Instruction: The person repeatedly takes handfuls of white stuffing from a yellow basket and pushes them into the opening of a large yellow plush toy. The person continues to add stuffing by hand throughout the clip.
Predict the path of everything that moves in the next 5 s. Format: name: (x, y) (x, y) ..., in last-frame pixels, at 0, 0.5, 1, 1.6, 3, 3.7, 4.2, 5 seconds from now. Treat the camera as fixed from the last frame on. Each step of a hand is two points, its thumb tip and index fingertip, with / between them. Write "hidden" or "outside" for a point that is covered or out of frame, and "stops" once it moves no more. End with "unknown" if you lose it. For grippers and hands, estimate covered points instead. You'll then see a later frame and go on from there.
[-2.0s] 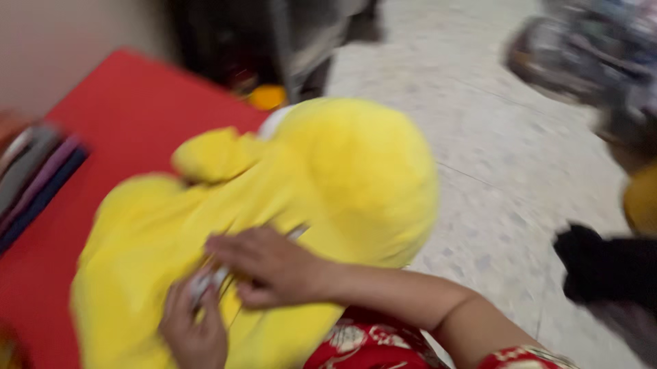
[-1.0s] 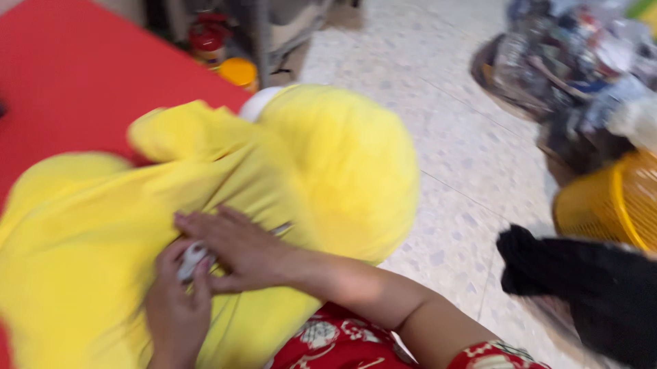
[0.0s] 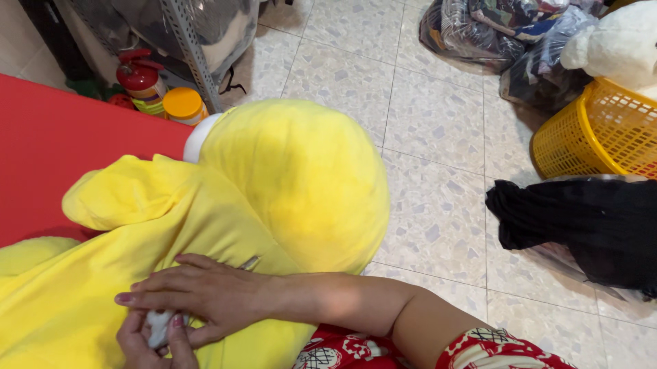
large yellow plush toy: (205, 231) (205, 231) (205, 231) (205, 231) (205, 231) (205, 231) (205, 231) (236, 246)
clump of white stuffing: (159, 326) (170, 323) (175, 321) (173, 322) (131, 361) outside outside hidden
left hand: (172, 319)/(134, 306) (180, 323)/(162, 305) (185, 321)/(169, 302) (181, 321)/(170, 302) (132, 367)/(123, 350) outside outside outside
right hand: (180, 348)/(127, 301) (184, 346)/(127, 299) (184, 345)/(129, 299) (179, 345)/(124, 301) outside/(83, 362) outside outside outside

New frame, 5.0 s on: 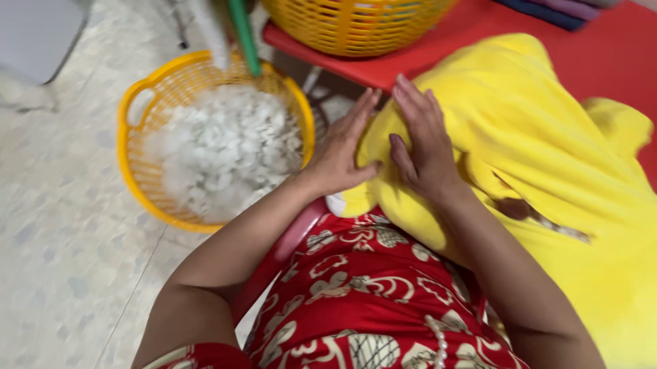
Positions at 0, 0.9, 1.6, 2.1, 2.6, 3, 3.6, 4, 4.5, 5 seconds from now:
large yellow plush toy: (534, 190) (462, 160) (491, 154) (513, 164) (503, 157) (519, 159) (432, 160) stops
clump of white stuffing: hidden hidden hidden (463, 129) (475, 142) (478, 146) (397, 122) (238, 153) (234, 189) hidden
left hand: (376, 163)/(372, 91) (309, 157)/(303, 121) (379, 140)/(374, 72) (408, 169)/(430, 114) (454, 136)/(454, 137) (459, 133)/(459, 135) (394, 117)/(393, 92) (221, 145)/(217, 139) (205, 183)/(193, 178) (278, 182)/(272, 154)
right hand: (388, 136)/(389, 90) (513, 155)/(522, 135) (515, 154)/(540, 133) (488, 135)/(483, 107) (494, 118)/(472, 100) (497, 122)/(482, 108) (398, 129)/(412, 96) (241, 164)/(242, 148) (236, 201)/(229, 177) (330, 173)/(322, 152)

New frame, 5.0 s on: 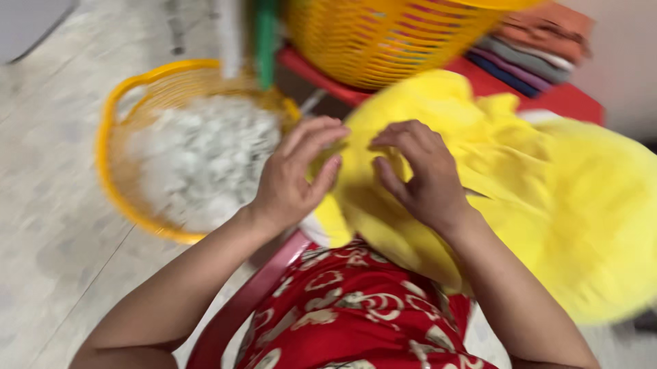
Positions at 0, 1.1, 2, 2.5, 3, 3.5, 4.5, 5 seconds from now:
large yellow plush toy: (498, 195) (545, 203) (491, 195) (491, 195) (491, 195) (532, 209) (477, 172) (477, 172)
clump of white stuffing: hidden (488, 148) (456, 139) (289, 144) hidden hidden hidden hidden
clump of white stuffing: hidden hidden hidden hidden hidden (506, 194) (530, 173) (388, 124)
left hand: (336, 163)/(341, 135) (465, 182)/(487, 138) (437, 139)/(430, 132) (232, 145)/(224, 143) (275, 161)/(272, 141) (492, 194)/(501, 192) (517, 185)/(538, 153) (385, 128)/(383, 116)
right hand: (380, 167)/(380, 146) (483, 159)/(491, 135) (459, 141)/(463, 133) (289, 150)/(284, 138) (314, 170)/(305, 143) (508, 199)/(510, 183) (517, 172)/(533, 154) (396, 133)/(401, 114)

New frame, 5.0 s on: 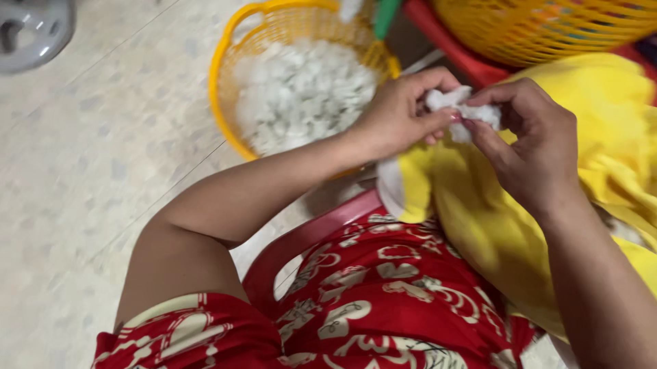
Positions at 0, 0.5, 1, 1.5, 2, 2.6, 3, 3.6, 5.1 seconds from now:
large yellow plush toy: (575, 195) (575, 195) (575, 195) (625, 224) (654, 237) outside outside outside outside
clump of white stuffing: (462, 111) (355, 108) hidden hidden hidden hidden hidden hidden hidden
clump of white stuffing: hidden hidden hidden hidden (656, 235) outside (656, 191) outside outside
left hand: (457, 115)/(459, 101) (293, 95)/(283, 85) (319, 127)/(311, 78) (535, 165)/(563, 143) (621, 229)/(635, 224) outside/(654, 200) (636, 186)/(641, 173) (611, 177)/(615, 172) (587, 199)/(601, 189)
right hand: (469, 122)/(480, 100) (349, 110)/(346, 98) (362, 125)/(341, 83) (575, 176)/(578, 169) outside outside (643, 207)/outside outside outside

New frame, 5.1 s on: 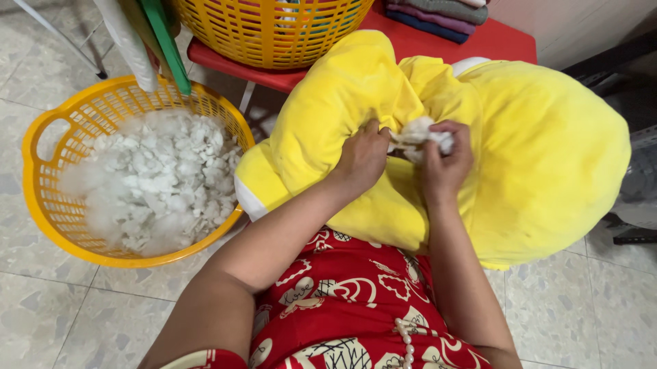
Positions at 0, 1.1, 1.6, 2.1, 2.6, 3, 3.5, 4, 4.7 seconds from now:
large yellow plush toy: (447, 154) (379, 131) stops
clump of white stuffing: (421, 137) (421, 135) (406, 98) (198, 122) (168, 117) (160, 112) (154, 117) (158, 127) hidden
left hand: (380, 148)/(384, 137) (415, 150)/(405, 137) (290, 101)/(282, 100) (153, 141)/(106, 120) (172, 135)/(146, 105) (145, 134)/(132, 121) (163, 134)/(133, 100) (153, 138)/(130, 111) (140, 164)/(97, 143)
right hand: (432, 140)/(436, 130) (440, 136)/(444, 124) (421, 102)/(428, 92) (209, 111)/(197, 101) (182, 109)/(174, 107) (189, 100)/(186, 98) (175, 124)/(156, 81) (172, 122)/(167, 118) (178, 132)/(162, 108)

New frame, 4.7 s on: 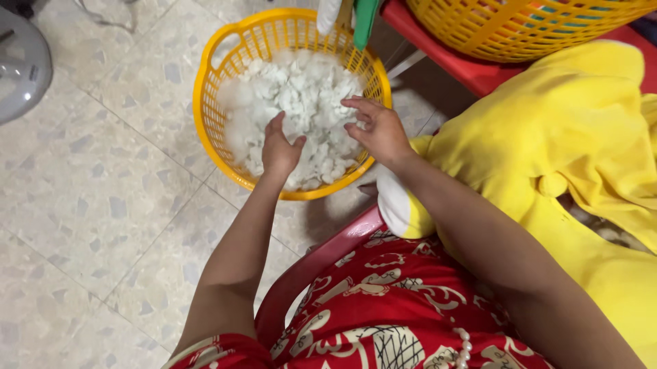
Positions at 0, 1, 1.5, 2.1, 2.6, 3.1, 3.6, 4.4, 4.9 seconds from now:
large yellow plush toy: (565, 190) outside outside outside outside outside outside (653, 275) (653, 275)
clump of white stuffing: hidden hidden hidden hidden hidden hidden hidden (591, 227) (611, 247)
left hand: (302, 138)/(279, 111) (556, 276)/(618, 231) (545, 280)/(605, 239) (583, 253)/(616, 226) (642, 237)/(653, 226) (581, 143)/(576, 125) (580, 201)/(587, 195) (585, 255)/(629, 216) (594, 258)/(625, 228)
right hand: (347, 127)/(343, 102) (594, 275)/(627, 241) (584, 256)/(610, 233) (603, 258)/(626, 233) outside (561, 251)/(581, 228) (587, 248)/(586, 232) (600, 230)/(606, 221) (585, 247)/(630, 231)

